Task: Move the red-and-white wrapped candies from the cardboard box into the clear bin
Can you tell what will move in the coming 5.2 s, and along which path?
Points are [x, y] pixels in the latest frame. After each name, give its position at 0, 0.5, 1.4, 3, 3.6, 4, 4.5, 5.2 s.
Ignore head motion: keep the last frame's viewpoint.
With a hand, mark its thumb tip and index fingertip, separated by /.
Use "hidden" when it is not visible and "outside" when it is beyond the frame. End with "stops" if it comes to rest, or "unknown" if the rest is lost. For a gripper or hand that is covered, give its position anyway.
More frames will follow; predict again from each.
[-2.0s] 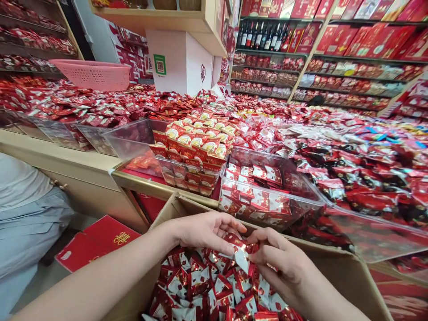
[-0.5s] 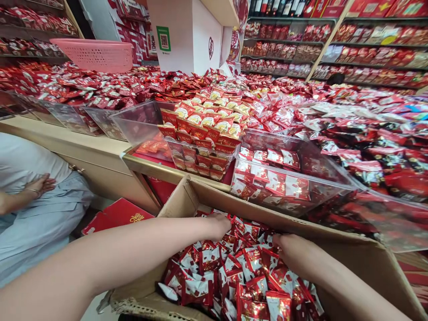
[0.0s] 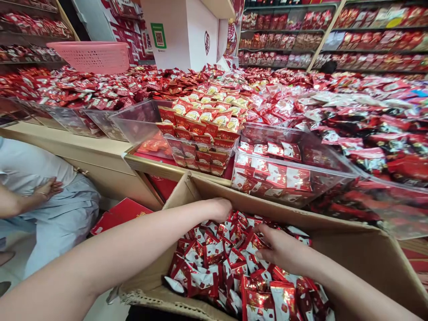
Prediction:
red-and-white wrapped candies: hidden hidden [255, 216] [254, 144] [241, 140] hidden hidden hidden
left hand: [236, 221]/[232, 221] [232, 232]/[229, 219] [256, 202]/[256, 217] [224, 243]/[230, 240] [219, 240]/[221, 239] [225, 229]/[226, 224] [239, 214]/[235, 215] [249, 205]/[244, 213]
right hand: [260, 252]/[253, 234] [269, 252]/[263, 245] [266, 218]/[272, 232] [251, 133]/[252, 137] [247, 138]/[251, 138] [269, 186]/[265, 188] [265, 233]/[265, 238] [257, 229]/[259, 234]

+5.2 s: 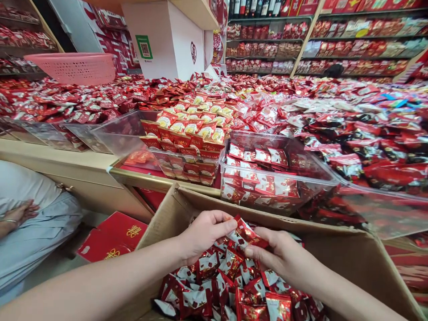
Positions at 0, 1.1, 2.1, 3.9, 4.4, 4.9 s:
red-and-white wrapped candies: [245, 235] [269, 258] [244, 238] [244, 152] [243, 153] hidden
right hand: [248, 246]/[251, 250] [272, 266]/[275, 262] [262, 231]/[249, 227] [250, 148]/[247, 150] [247, 158]/[251, 157] unknown

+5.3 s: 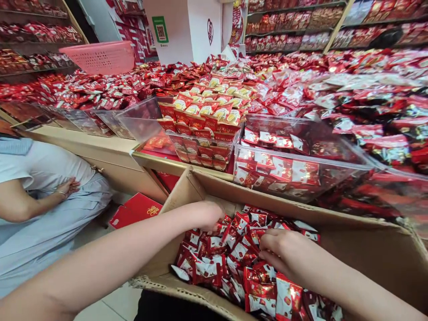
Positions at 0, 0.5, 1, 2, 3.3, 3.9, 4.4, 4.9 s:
red-and-white wrapped candies: hidden [253, 221] [250, 217] [282, 132] hidden hidden hidden hidden
red-and-white wrapped candies: hidden hidden hidden hidden hidden [249, 223] [251, 213] [255, 236]
left hand: [216, 234]/[217, 230] [248, 200]/[245, 217] [252, 228]/[249, 197] [229, 180]/[243, 201] [216, 248]/[217, 243] [241, 213]/[237, 215] [197, 177]/[195, 175] [175, 162]/[183, 166]
right hand: [265, 248]/[269, 258] [260, 223]/[266, 234] [261, 216]/[260, 207] [300, 150]/[281, 138] [264, 124]/[248, 130] [259, 227]/[252, 212] [255, 219]/[260, 219] [275, 231]/[258, 223]

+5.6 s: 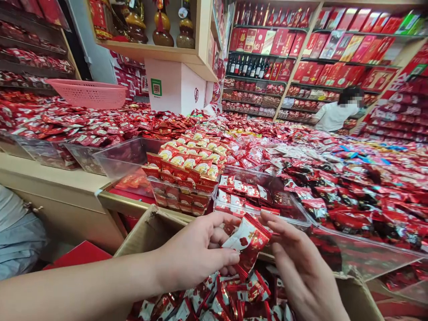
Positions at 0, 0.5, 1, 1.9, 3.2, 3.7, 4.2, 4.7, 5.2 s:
red-and-white wrapped candies: [246, 243] [251, 249] [257, 295] [238, 284] [267, 191] [226, 188] [224, 195] [225, 195] hidden
left hand: [244, 257]/[244, 227] [249, 261]/[252, 261] [194, 282]/[202, 280] [235, 319]/[242, 281] [235, 231]/[242, 253] unknown

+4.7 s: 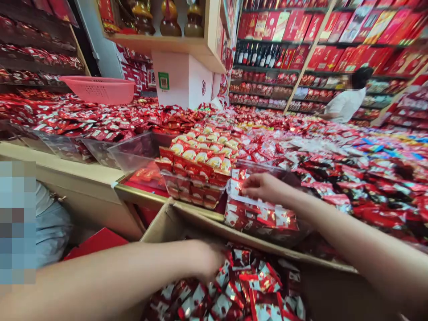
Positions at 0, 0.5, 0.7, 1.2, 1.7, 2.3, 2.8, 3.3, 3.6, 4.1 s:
red-and-white wrapped candies: hidden hidden hidden [264, 263] [265, 246] hidden hidden [257, 282] [263, 268] [263, 250]
left hand: [212, 283]/[220, 271] [225, 280]/[222, 267] [234, 279]/[235, 264] [253, 249]/[252, 262] [254, 243]/[260, 227] [200, 317]/[206, 296] [231, 319]/[229, 299] [267, 284]/[258, 274] [269, 268]/[268, 262] [263, 256]/[271, 234]
right hand: [243, 192]/[244, 190] [258, 274]/[247, 269] [257, 282]/[251, 270] [280, 286]/[252, 238] [265, 259]/[272, 251] [291, 292]/[272, 286] [272, 303]/[268, 289] [267, 297]/[268, 299] [273, 273]/[278, 290] [273, 249]/[277, 259]

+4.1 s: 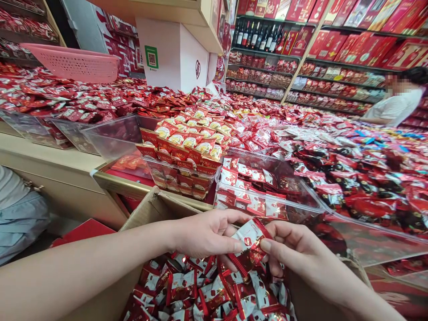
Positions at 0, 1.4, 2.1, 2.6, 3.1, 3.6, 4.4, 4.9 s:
red-and-white wrapped candies: [249, 243] [279, 215] [253, 172] hidden hidden hidden hidden hidden
red-and-white wrapped candies: hidden hidden hidden hidden hidden [251, 254] [254, 240] [239, 245]
left hand: [249, 250]/[259, 227] [246, 222]/[265, 255] [187, 302]/[192, 297] unknown
right hand: [260, 244]/[264, 253] [279, 227]/[272, 219] [252, 177]/[258, 175] [248, 173]/[251, 178] [233, 268]/[235, 269] [250, 258]/[254, 258] [252, 246]/[249, 239] [238, 271]/[239, 240]

